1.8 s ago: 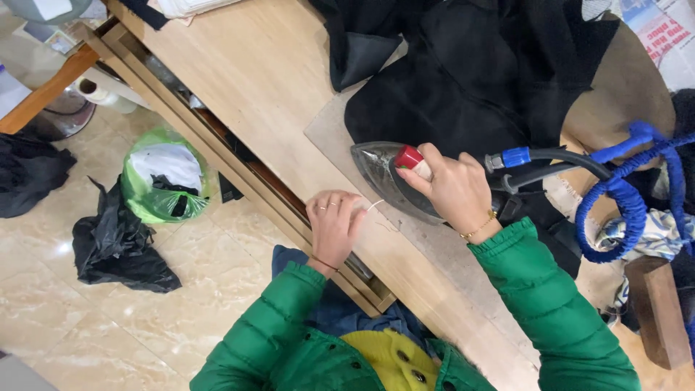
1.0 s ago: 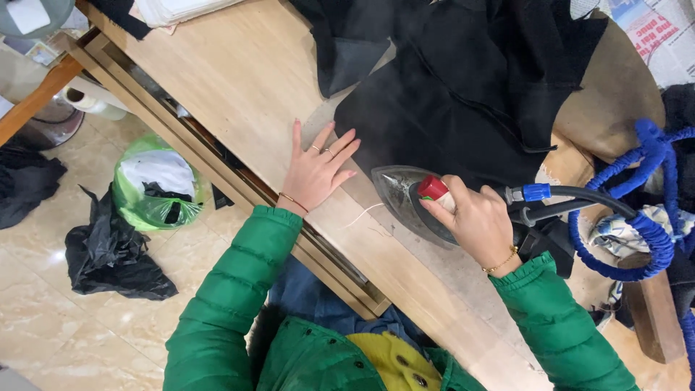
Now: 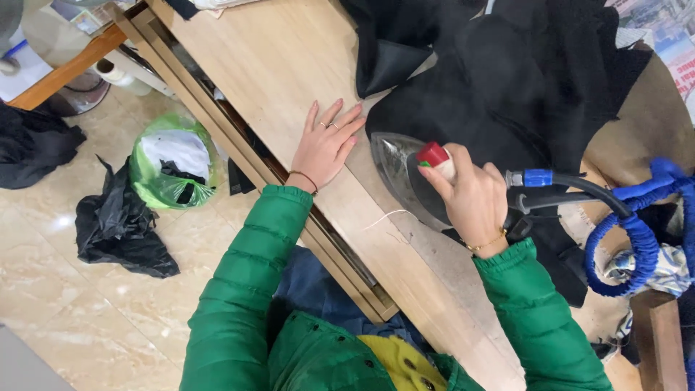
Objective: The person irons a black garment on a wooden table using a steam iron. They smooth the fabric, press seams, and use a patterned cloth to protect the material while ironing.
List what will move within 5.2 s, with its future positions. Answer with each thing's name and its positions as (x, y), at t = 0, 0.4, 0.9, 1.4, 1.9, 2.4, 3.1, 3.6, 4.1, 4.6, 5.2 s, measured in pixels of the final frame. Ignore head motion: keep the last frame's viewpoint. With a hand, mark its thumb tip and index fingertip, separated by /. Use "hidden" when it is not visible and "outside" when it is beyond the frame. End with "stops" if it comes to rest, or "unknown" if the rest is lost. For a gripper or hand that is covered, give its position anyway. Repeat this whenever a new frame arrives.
steam iron with red handle: (424, 180) (418, 174) (418, 176) (441, 195) (454, 206) (456, 211) (457, 211) (457, 211) (456, 213) (455, 213) (447, 210)
white thread: (386, 215) (386, 215) (386, 215) (406, 221) (411, 223) stops
left hand: (358, 137)/(366, 118) (347, 131)/(357, 120) (388, 213)/(383, 201) (395, 221)/(387, 222) (410, 233)/(402, 216) (399, 229)/(395, 231) (405, 229)/(410, 231) (403, 228)/(406, 229) (403, 228)/(405, 229) (403, 229)/(404, 231) (405, 233)/(406, 233)
right hand: (423, 170)/(447, 155) (413, 159)/(440, 150) (415, 162)/(438, 154) (438, 180)/(461, 174) (455, 196)/(478, 187) (456, 200)/(477, 190) (456, 202)/(477, 191) (455, 203)/(476, 192) (455, 203)/(476, 192) (456, 205)/(478, 195) (439, 204)/(460, 193)

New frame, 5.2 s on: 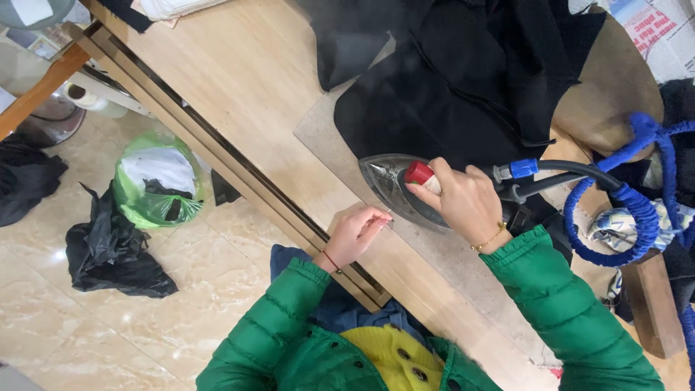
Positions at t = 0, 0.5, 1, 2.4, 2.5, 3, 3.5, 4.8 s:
steam iron with red handle: (421, 191) (443, 199) (491, 234) (462, 214) (464, 215) (520, 239) (548, 276) (570, 342)
left hand: (385, 220)/(387, 220) (383, 219)/(385, 219) (382, 216)/(386, 215) (378, 215)/(380, 217) (378, 215)/(380, 216) (379, 219)/(381, 218) (384, 219)/(386, 219) (424, 242)/(432, 213)
right hand: (412, 187)/(432, 173) (432, 190)/(454, 180) (479, 235)/(497, 224) (432, 212)/(453, 200) (434, 213)/(454, 201) (475, 235)/(494, 220) (509, 271)/(528, 262) (517, 328)/(526, 305)

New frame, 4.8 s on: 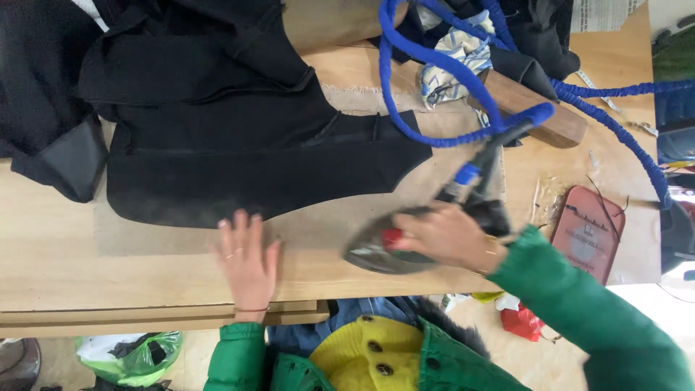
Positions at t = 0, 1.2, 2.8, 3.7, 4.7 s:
steam iron with red handle: (410, 239) (588, 240) stops
black garment: (223, 130) (223, 130) (207, 108) (115, 148) (109, 87)
left hand: (276, 243)/(257, 217) (382, 211)/(386, 175) (202, 203)/(203, 197) outside unknown
right hand: (397, 247)/(399, 218) (584, 217)/(593, 210) (385, 169)/(381, 163) (354, 206)/(356, 212) (363, 76)/(363, 81)

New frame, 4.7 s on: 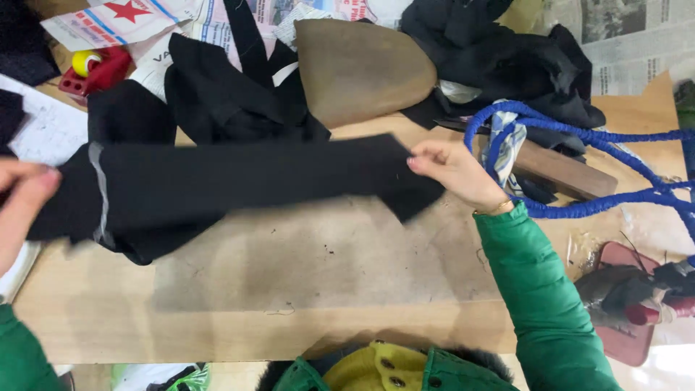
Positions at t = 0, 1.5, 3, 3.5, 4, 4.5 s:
black garment: (190, 174) (210, 208) (198, 224) (214, 215) (313, 207) (322, 212)
brown tailor's pressing cushion: (362, 71) (360, 65) (419, 283) (437, 318) stops
right hand: (408, 160)/(408, 163) (404, 57)/(394, 74) (466, 270)/(487, 258) (403, 227)/(401, 223) (543, 249)/(529, 242) (502, 265)/(500, 242)

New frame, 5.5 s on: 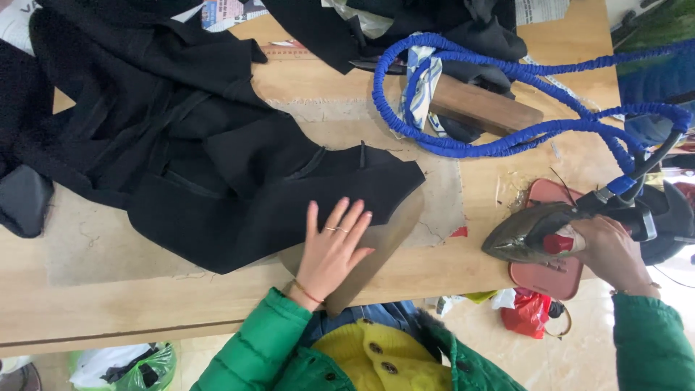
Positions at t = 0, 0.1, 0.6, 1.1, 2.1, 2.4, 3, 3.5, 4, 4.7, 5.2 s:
steam iron with red handle: (552, 235) (546, 238) (422, 223) (392, 213) (415, 215) (433, 203) (428, 221) (465, 262) (449, 220) (360, 238) (336, 249)
left hand: (372, 248)/(367, 214) (351, 240)/(342, 210) (310, 234)/(302, 206) (300, 235)/(291, 206) (299, 237)/(292, 207) (298, 238)/(292, 207) (290, 238)/(289, 209) (292, 239)/(292, 213) (301, 252)/(303, 230) (267, 262)/(262, 234) (247, 275)/(235, 247)
right hand: (556, 254)/(567, 236) (552, 248)/(559, 234) (420, 232)/(435, 204) (384, 223)/(408, 200) (408, 229)/(431, 204) (428, 212)/(452, 189) (423, 242)/(444, 217) (467, 289)/(485, 253) (448, 256)/(459, 214) (348, 257)/(372, 230) (323, 271)/(348, 243)

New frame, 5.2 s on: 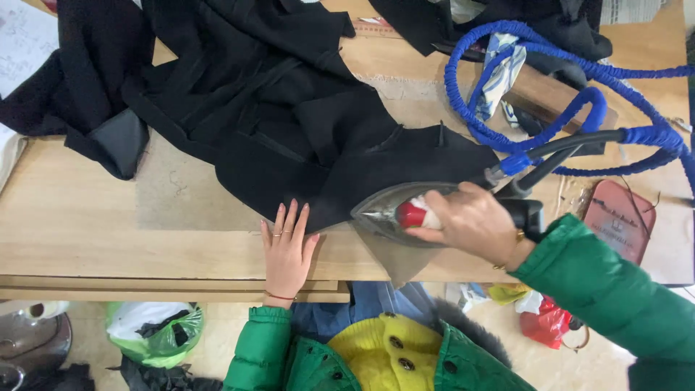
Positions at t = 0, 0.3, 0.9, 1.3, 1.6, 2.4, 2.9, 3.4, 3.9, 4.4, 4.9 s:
steam iron with red handle: (421, 215) (477, 203) (478, 197) (489, 199) (493, 200) (478, 197) (564, 240) (620, 242) (629, 245) (638, 243) (638, 243)
wooden clapper block: (559, 100) (559, 100) (559, 100) (559, 100) (548, 105) (481, 46) (421, 145) (474, 191) (460, 187) (165, 212) (134, 212)
left hand: (317, 235)/(310, 207) (316, 236)/(305, 206) (368, 176)/(365, 145) (508, 115)/(535, 94) (522, 122)/(547, 79) (450, 80)/(485, 19) (397, 180)/(382, 127) (457, 213)/(480, 168) (443, 212)/(460, 166) (191, 219)/(140, 207) (220, 216)/(179, 195)
right hand: (409, 233)/(435, 209) (471, 213)/(500, 194) (467, 212)/(494, 192) (468, 210)/(494, 188) (468, 216)/(483, 191) (466, 220)/(483, 187) (563, 253)/(576, 228) (630, 245)/(643, 228) (659, 233)/(650, 221) (498, 202)/(497, 181) (476, 179)/(457, 168)

